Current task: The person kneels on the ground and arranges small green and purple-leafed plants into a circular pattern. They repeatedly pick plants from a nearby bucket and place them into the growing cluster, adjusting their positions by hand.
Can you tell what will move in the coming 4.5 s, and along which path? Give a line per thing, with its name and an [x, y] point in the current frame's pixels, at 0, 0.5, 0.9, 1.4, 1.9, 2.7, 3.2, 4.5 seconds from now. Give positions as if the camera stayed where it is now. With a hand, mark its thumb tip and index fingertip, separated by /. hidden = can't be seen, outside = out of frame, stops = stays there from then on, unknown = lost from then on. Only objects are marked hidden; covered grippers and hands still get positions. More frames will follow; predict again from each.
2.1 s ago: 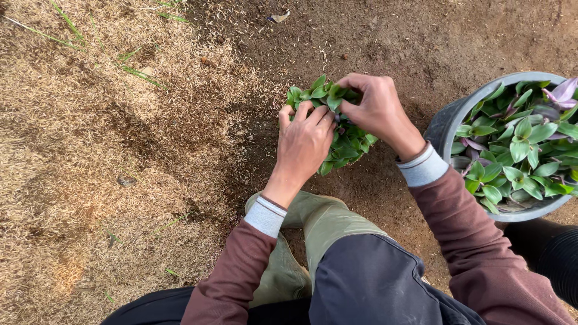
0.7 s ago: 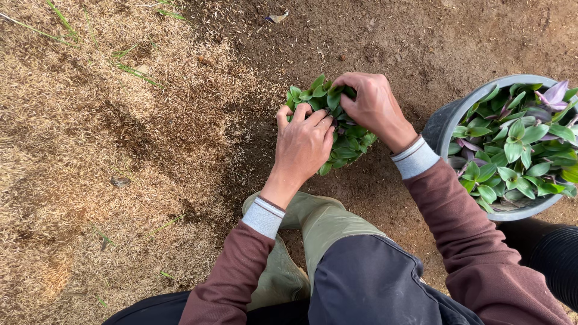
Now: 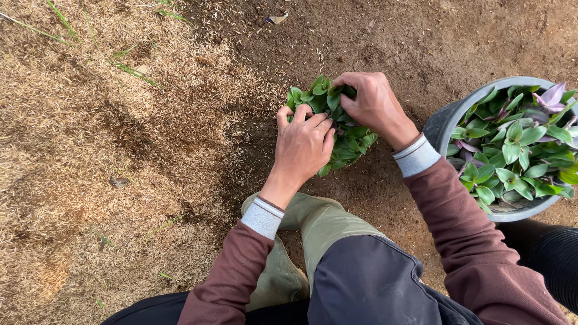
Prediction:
green leafy cutting: [335, 97] [333, 94] [333, 95] [332, 96] [336, 101] [332, 94] [330, 93] [323, 91]
left hand: [332, 131]/[330, 123] [331, 131]/[329, 121] [330, 130]/[329, 120] [331, 130]/[329, 119] [332, 131]/[330, 120] [333, 133]/[330, 122] [330, 129]/[328, 116] [323, 118]/[319, 102]
right hand: [341, 96]/[334, 85] [338, 91]/[332, 80] [340, 93]/[335, 82] [336, 94]/[331, 82] [344, 101]/[337, 89] [336, 91]/[331, 81] [334, 93]/[328, 82] [331, 100]/[320, 73]

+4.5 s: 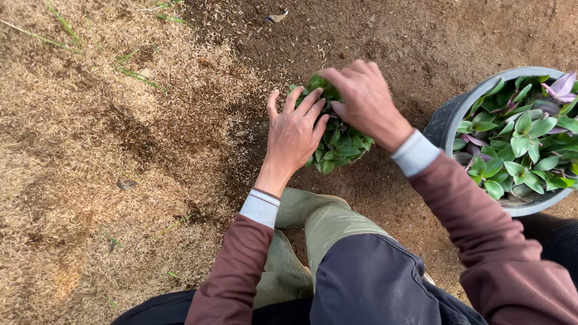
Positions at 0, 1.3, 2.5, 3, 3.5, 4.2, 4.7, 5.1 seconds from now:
small pot of green plants: [332, 126] [337, 126] [346, 135] stops
broad-leafed green cutting: hidden hidden [558, 125] [370, 101] [345, 107] [355, 112] [366, 104] [352, 106]
left hand: [326, 116]/[322, 99] [308, 140]/[310, 132] [278, 120]/[285, 108] [343, 125]/[344, 106] [324, 114]/[323, 102] [327, 115]/[329, 102] [325, 120]/[327, 96] [323, 134]/[330, 121]
right hand: [334, 97]/[322, 71] [505, 143]/[509, 142] outside/[572, 120] [395, 77]/[395, 76] [368, 86]/[368, 79] [344, 115]/[341, 104] [356, 105]/[355, 95] [344, 109]/[344, 98]

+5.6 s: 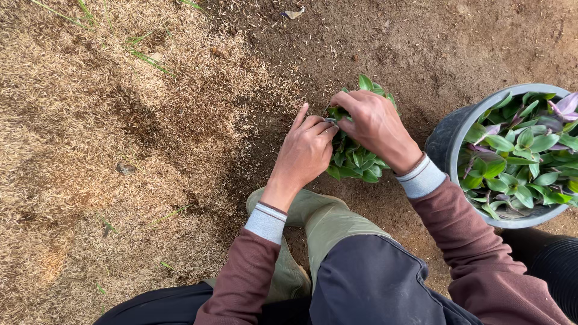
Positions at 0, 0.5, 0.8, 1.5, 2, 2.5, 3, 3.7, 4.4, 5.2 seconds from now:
broad-leafed green cutting: [339, 112] [331, 119] [328, 122] hidden hidden hidden hidden hidden hidden hidden
green and purple cutting: hidden hidden hidden hidden [482, 159] [509, 152] [361, 99] [376, 104] [380, 97] [355, 98]
left hand: [328, 138]/[334, 129] [330, 145]/[333, 135] [325, 138]/[326, 126] [311, 117]/[318, 107] [321, 126]/[325, 119] [321, 124]/[325, 116] [345, 117]/[343, 104] [346, 109]/[345, 95] [350, 110]/[350, 99] [336, 134]/[337, 125]
right hand: [340, 120]/[337, 101] [339, 121]/[328, 107] [329, 121]/[321, 105] [485, 159]/[493, 146] [503, 165]/[508, 161] [520, 156]/[528, 147] [378, 105]/[384, 95] [359, 111]/[357, 91] [362, 112]/[365, 97] [346, 101]/[346, 90]

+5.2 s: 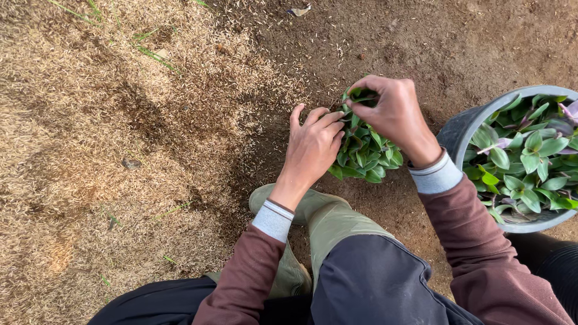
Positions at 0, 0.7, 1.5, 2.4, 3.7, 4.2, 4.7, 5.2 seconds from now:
green and purple cutting: [360, 97] [345, 102] [346, 102] hidden hidden hidden hidden hidden
small green cutting: hidden hidden hidden [490, 174] [378, 112] [387, 108] [387, 98] [369, 97]
left hand: [340, 133]/[342, 124] [339, 132]/[340, 124] [336, 129]/[339, 108] [359, 156]/[366, 128] [360, 120]/[364, 106] [362, 116]/[362, 103] [352, 129]/[352, 102] [353, 133]/[352, 109]
right hand: [351, 100]/[352, 89] [345, 110]/[347, 96] [360, 111]/[362, 98] [495, 173]/[498, 172] [369, 117]/[375, 102] [379, 107]/[380, 97] [377, 98]/[378, 87] [362, 95]/[365, 84]

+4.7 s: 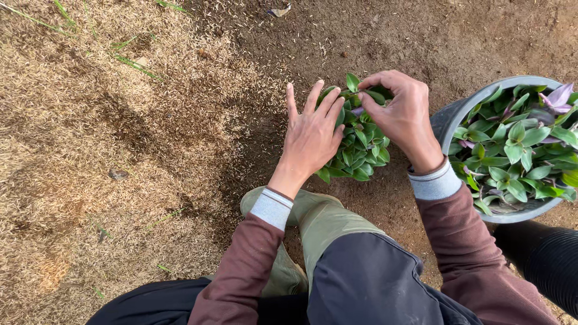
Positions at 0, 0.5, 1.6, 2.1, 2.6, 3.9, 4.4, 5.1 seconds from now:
small green cutting: [373, 95] [356, 95] [356, 96] [343, 98] [336, 100] hidden hidden hidden
left hand: [341, 127]/[339, 100] [342, 131]/[339, 107] [336, 138]/[334, 106] [334, 139]/[336, 112] [334, 134]/[333, 116] [329, 132]/[328, 108] [329, 131]/[330, 103] [326, 119]/[326, 91]
right hand: [363, 95]/[364, 84] [349, 92]/[351, 81] [354, 101]/[353, 79] [341, 103]/[340, 80] [338, 107]/[333, 84] [491, 152]/[494, 147] [480, 122]/[486, 116] [484, 103]/[511, 89]

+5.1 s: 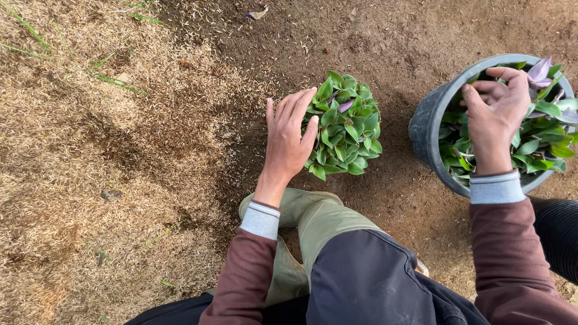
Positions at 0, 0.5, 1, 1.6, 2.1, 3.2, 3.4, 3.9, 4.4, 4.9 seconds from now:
green cutting with pale stem: [471, 92] [420, 109] [358, 99] [366, 81] [338, 93] hidden hidden hidden hidden hidden
purple-leafed cutting: [539, 74] [539, 74] [539, 74] [539, 74] [539, 74] [539, 74] [539, 74] [540, 78] [511, 107] [518, 101]
left hand: [316, 117]/[312, 89] [362, 128]/[363, 106] [339, 105]/[339, 94] [331, 118]/[330, 96] [327, 123]/[330, 110] [319, 123]/[325, 114] [320, 122]/[325, 113] [321, 122]/[326, 114] [321, 123]/[326, 114] [316, 113]/[322, 88]
right hand: [468, 84]/[492, 68] [431, 105]/[430, 84] [344, 106]/[344, 84] [353, 80]/[352, 69] [337, 89]/[333, 82] [433, 106]/[434, 99] [528, 116]/[529, 110] [547, 103]/[554, 97] [536, 111]/[538, 106] [520, 94]/[528, 87]

